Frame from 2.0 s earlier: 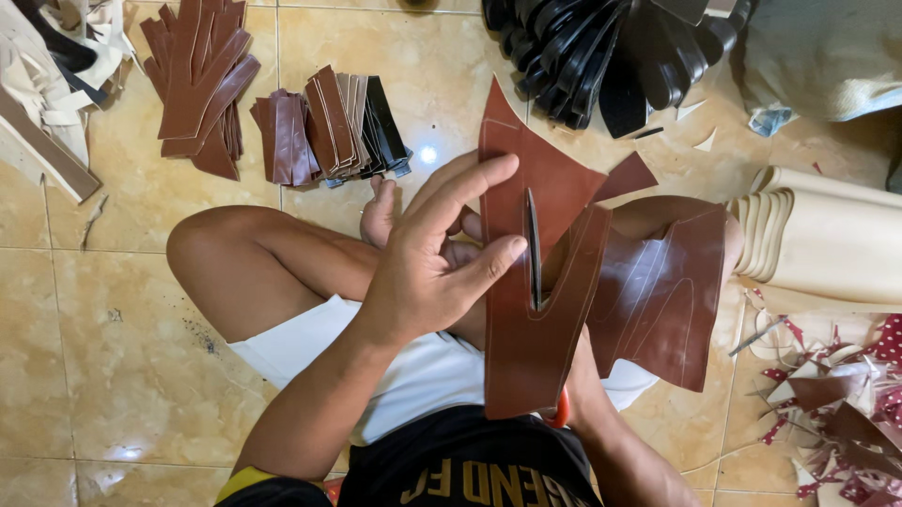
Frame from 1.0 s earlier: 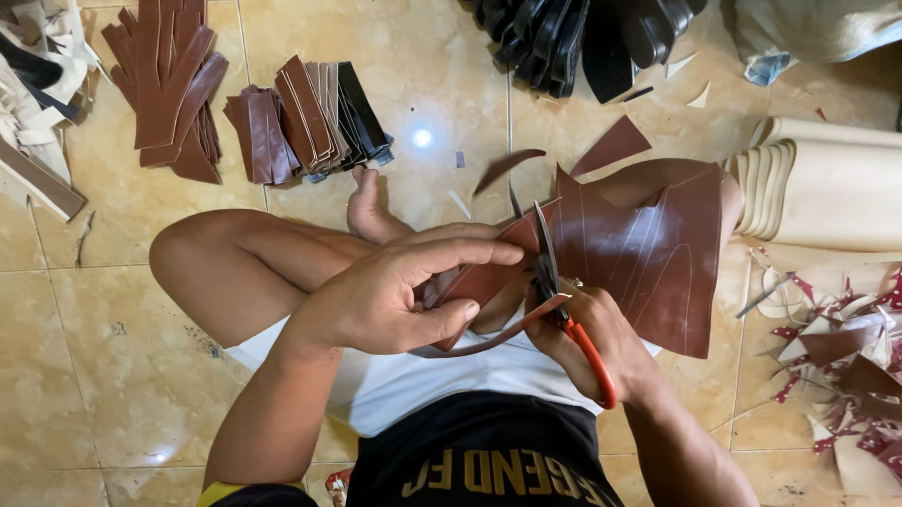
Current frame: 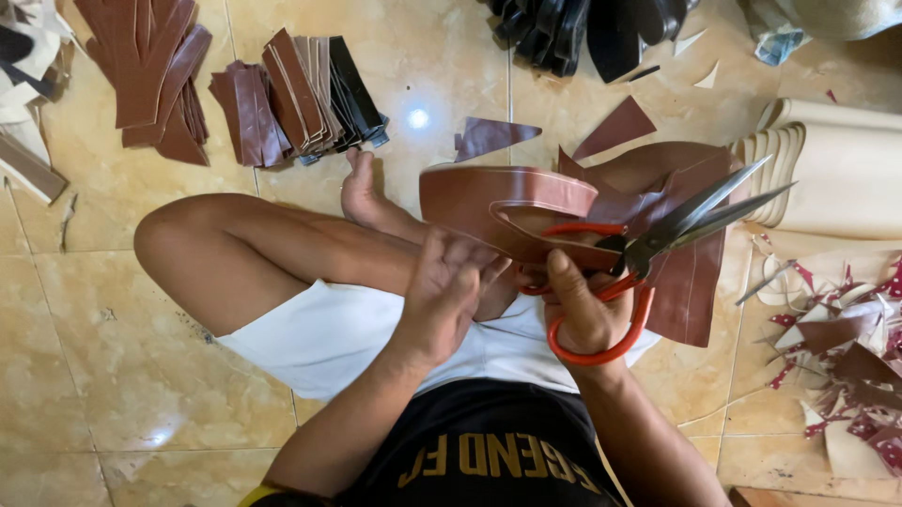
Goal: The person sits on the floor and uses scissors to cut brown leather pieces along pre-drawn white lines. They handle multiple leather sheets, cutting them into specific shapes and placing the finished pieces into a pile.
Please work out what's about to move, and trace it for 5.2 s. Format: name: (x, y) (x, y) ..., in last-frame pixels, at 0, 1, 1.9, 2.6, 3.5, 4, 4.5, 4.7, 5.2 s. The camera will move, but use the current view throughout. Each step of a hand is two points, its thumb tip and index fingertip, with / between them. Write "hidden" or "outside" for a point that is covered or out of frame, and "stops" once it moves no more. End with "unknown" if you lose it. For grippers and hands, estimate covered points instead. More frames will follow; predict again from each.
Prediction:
red-handled scissors: (634, 259) (540, 310) (556, 312) (573, 307) (612, 470) (612, 418) (596, 419) (591, 420) (597, 394)
brown V-shaped leather piece: (500, 208) (478, 163) (488, 166) (61, 67) hidden hidden hidden hidden hidden
large brown marked leather sheet: (679, 261) (679, 261) (679, 261) (679, 261) (655, 264) (651, 268) (647, 270) (635, 266) (624, 282)
left hand: (471, 274)/(458, 217) (463, 201)/(470, 178) (472, 217)/(478, 196) (72, 44)/(90, 42) (603, 311)/(610, 282) (611, 331)/(616, 305) (604, 334)/(608, 303) (590, 318)/(591, 284) (590, 329)/(590, 292)
right hand: (562, 265)/(550, 248) (512, 322)/(526, 335) (538, 325)/(560, 340) (546, 311)/(554, 316) (594, 470)/(600, 482) (592, 426)/(586, 418) (576, 425)/(581, 440) (572, 421)/(576, 447) (579, 405)/(568, 423)

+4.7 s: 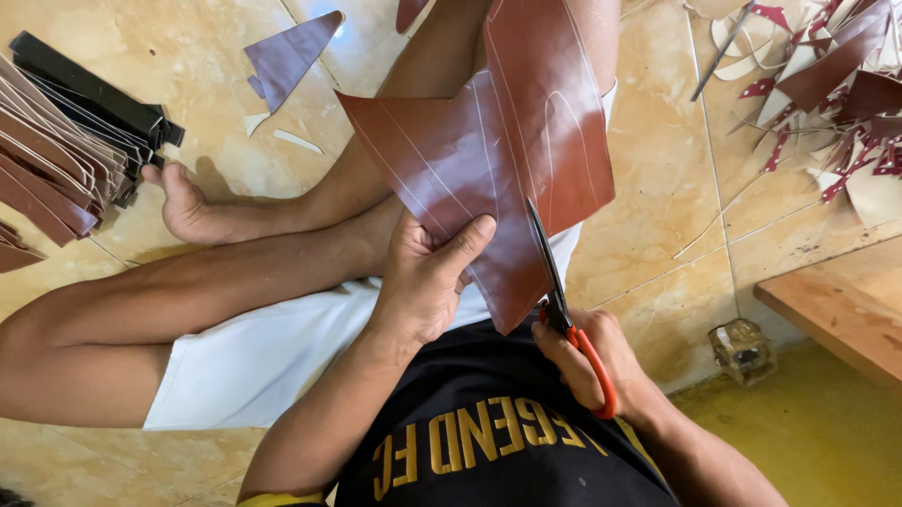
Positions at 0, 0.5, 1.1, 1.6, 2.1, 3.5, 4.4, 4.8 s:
red-handled scissors: (562, 315) (553, 291) (544, 262) (536, 245) (536, 234) (436, 241) (421, 258) (409, 266)
large brown marked leather sheet: (486, 155) (474, 186) (460, 210) (453, 223) (404, 239) (71, 204) (109, 84) (59, 128)
left hand: (490, 229)/(481, 184) (489, 244)/(480, 196) (472, 243)/(461, 207) (461, 246)/(444, 204) (404, 253)/(392, 204) (241, 230)/(230, 189) (250, 228)/(141, 91) (205, 215)/outside
right hand: (541, 327)/(557, 347) (534, 314)/(535, 332) (537, 287)/(530, 292) (527, 266)/(531, 293) (521, 260)/(544, 293) (404, 267)/(432, 285) (393, 282)/(407, 276) (387, 293)/(407, 287)

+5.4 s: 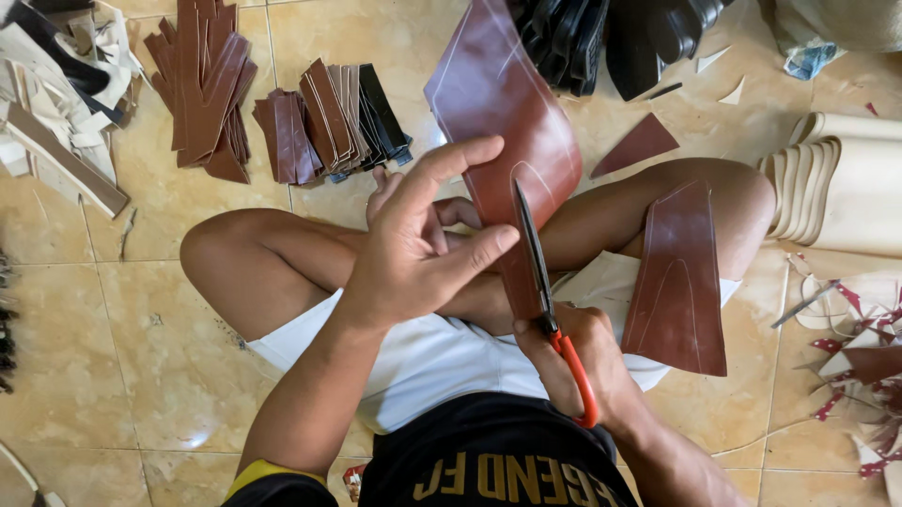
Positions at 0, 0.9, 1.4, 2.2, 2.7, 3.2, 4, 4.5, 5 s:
red-handled scissors: (547, 313) (564, 329) (566, 369) (602, 379) (609, 391) (575, 265) (569, 271) (567, 295) (587, 323)
large brown marked leather sheet: (510, 127) (515, 244) (539, 278) (566, 244) (557, 230) (549, 250) (545, 315) (523, 311) (510, 306)
left hand: (507, 227)/(488, 140) (439, 261)/(422, 142) (486, 320)/(538, 233) (521, 316)/(522, 203) (532, 317)/(514, 218) (546, 267)/(511, 170) (547, 268)/(524, 181) (516, 271)/(521, 205) (509, 314)/(535, 262)
right hand: (522, 327)/(536, 341) (554, 361)/(556, 373) (574, 408)/(568, 412) (589, 414)/(557, 391) (553, 378)/(554, 387) (552, 327)/(544, 306) (535, 311)/(536, 312) (542, 331)/(543, 319) (568, 348)/(579, 340)

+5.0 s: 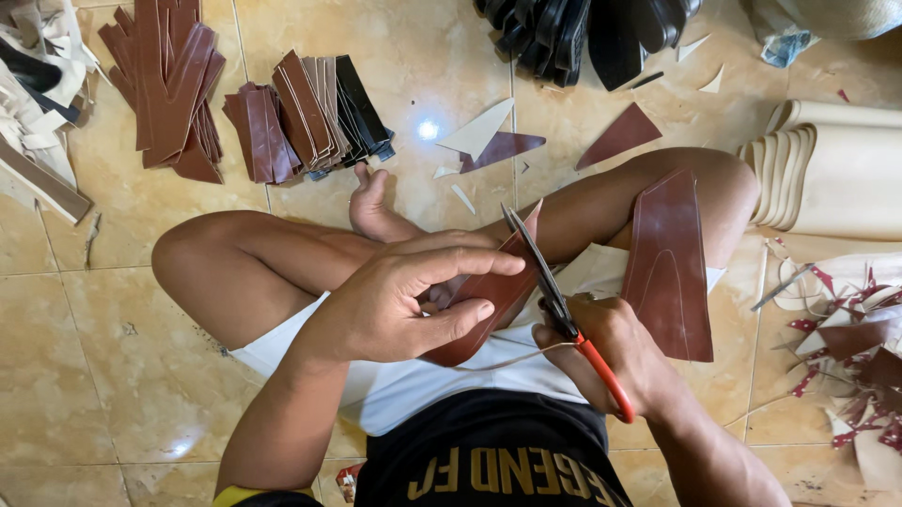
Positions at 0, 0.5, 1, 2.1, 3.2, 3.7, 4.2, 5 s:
red-handled scissors: (564, 317) (579, 307) (532, 310) (553, 289) (552, 282) (559, 271) (558, 279) (581, 264)
large brown marked leather sheet: (486, 303) (376, 97) (465, 175) (473, 125) (489, 191) (506, 225) (511, 243) (500, 229)
left hand: (486, 311)/(510, 257) (394, 179)/(386, 147) (494, 252)/(479, 164) (510, 257)/(472, 156) (502, 250)/(474, 162) (494, 240)/(487, 175) (504, 261)/(507, 235) (478, 245)/(492, 229)
right hand: (546, 342)/(556, 334) (552, 312)/(558, 332) (504, 326)/(513, 296) (521, 310)/(531, 313) (522, 310)/(512, 274) (520, 303)/(531, 296) (514, 295)/(521, 298) (560, 279)/(556, 295)

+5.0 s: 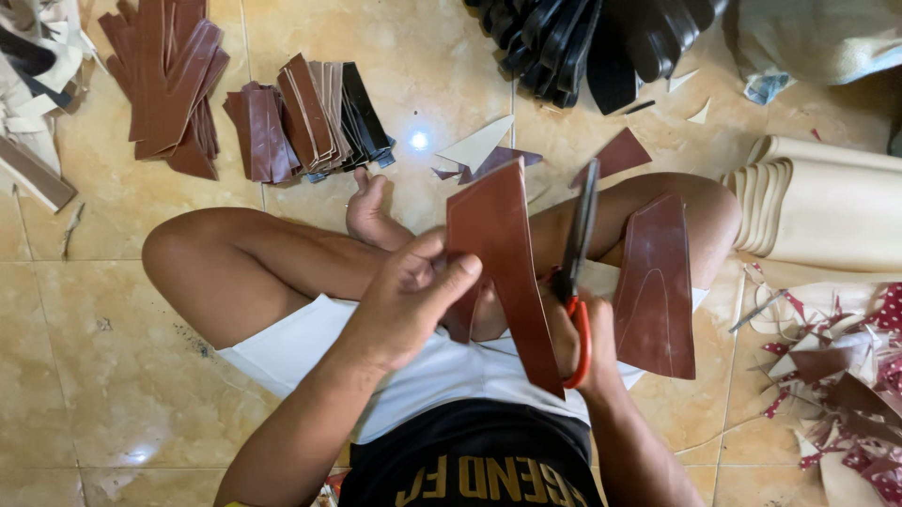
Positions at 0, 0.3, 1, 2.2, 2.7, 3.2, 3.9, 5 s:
red-handled scissors: (569, 284) (534, 345) (532, 335) (567, 320) (713, 304) (715, 351) (605, 329) (590, 304)
large brown marked leather sheet: (496, 246) (433, 160) (474, 181) (182, 80) (190, 102) stops
tapered brown marked leather piece: (655, 290) (655, 290) (655, 290) (655, 290) (655, 290) (629, 304) (513, 204) (568, 326)
left hand: (477, 260)/(490, 246) (438, 205)/(442, 192) (473, 228)/(474, 213) (166, 89)/(169, 81) (512, 238)/(512, 215) (613, 324)/(617, 280) (513, 242)/(483, 139) (570, 284)/(565, 239)
right hand: (549, 298)/(544, 314) (514, 352)/(520, 349) (508, 340)/(512, 349) (544, 329)/(555, 329) (661, 305)/(688, 316) (662, 352)/(662, 335) (567, 347)/(557, 349) (557, 323)/(563, 320)

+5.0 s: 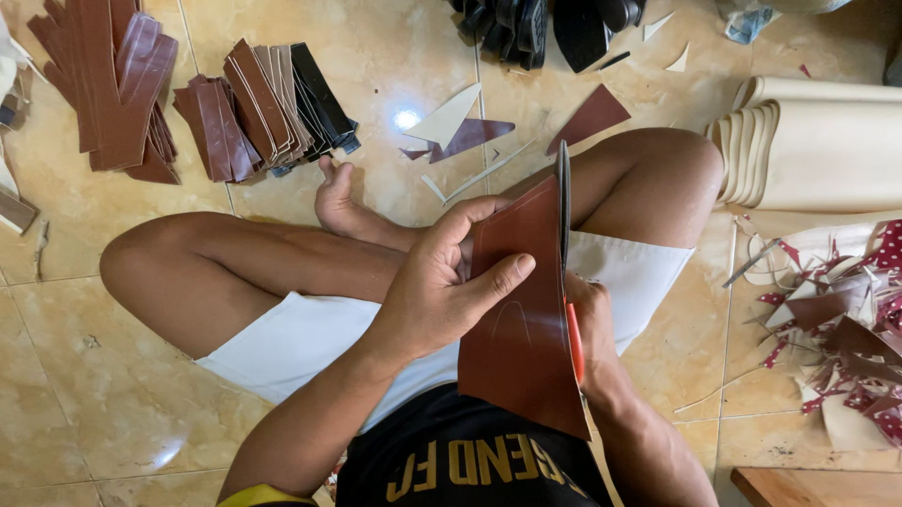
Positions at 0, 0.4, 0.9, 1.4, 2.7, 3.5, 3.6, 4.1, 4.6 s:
red-handled scissors: (567, 275) (635, 266) (523, 289) (528, 285) (531, 298) (525, 296) (528, 298) (515, 291) (536, 282)
tapered brown marked leather piece: (521, 310) (281, 67) (373, 167) (394, 179) (392, 162) (402, 148) (403, 147) (360, 134) (417, 173)
left hand: (528, 262)/(522, 214) (325, 138)/(310, 101) (469, 203)/(458, 169) (486, 213)/(478, 182) (463, 222)/(456, 178) (481, 230)/(479, 193) (470, 213)/(468, 169) (450, 204)/(449, 174) (479, 249)/(483, 220)
right hand: (534, 298)/(542, 293) (599, 268)/(594, 289) (491, 300)/(500, 265) (497, 296)/(510, 265) (503, 309)/(506, 294) (500, 304)/(509, 319) (501, 304)/(513, 327) (491, 310)/(501, 309) (506, 313)/(505, 308)

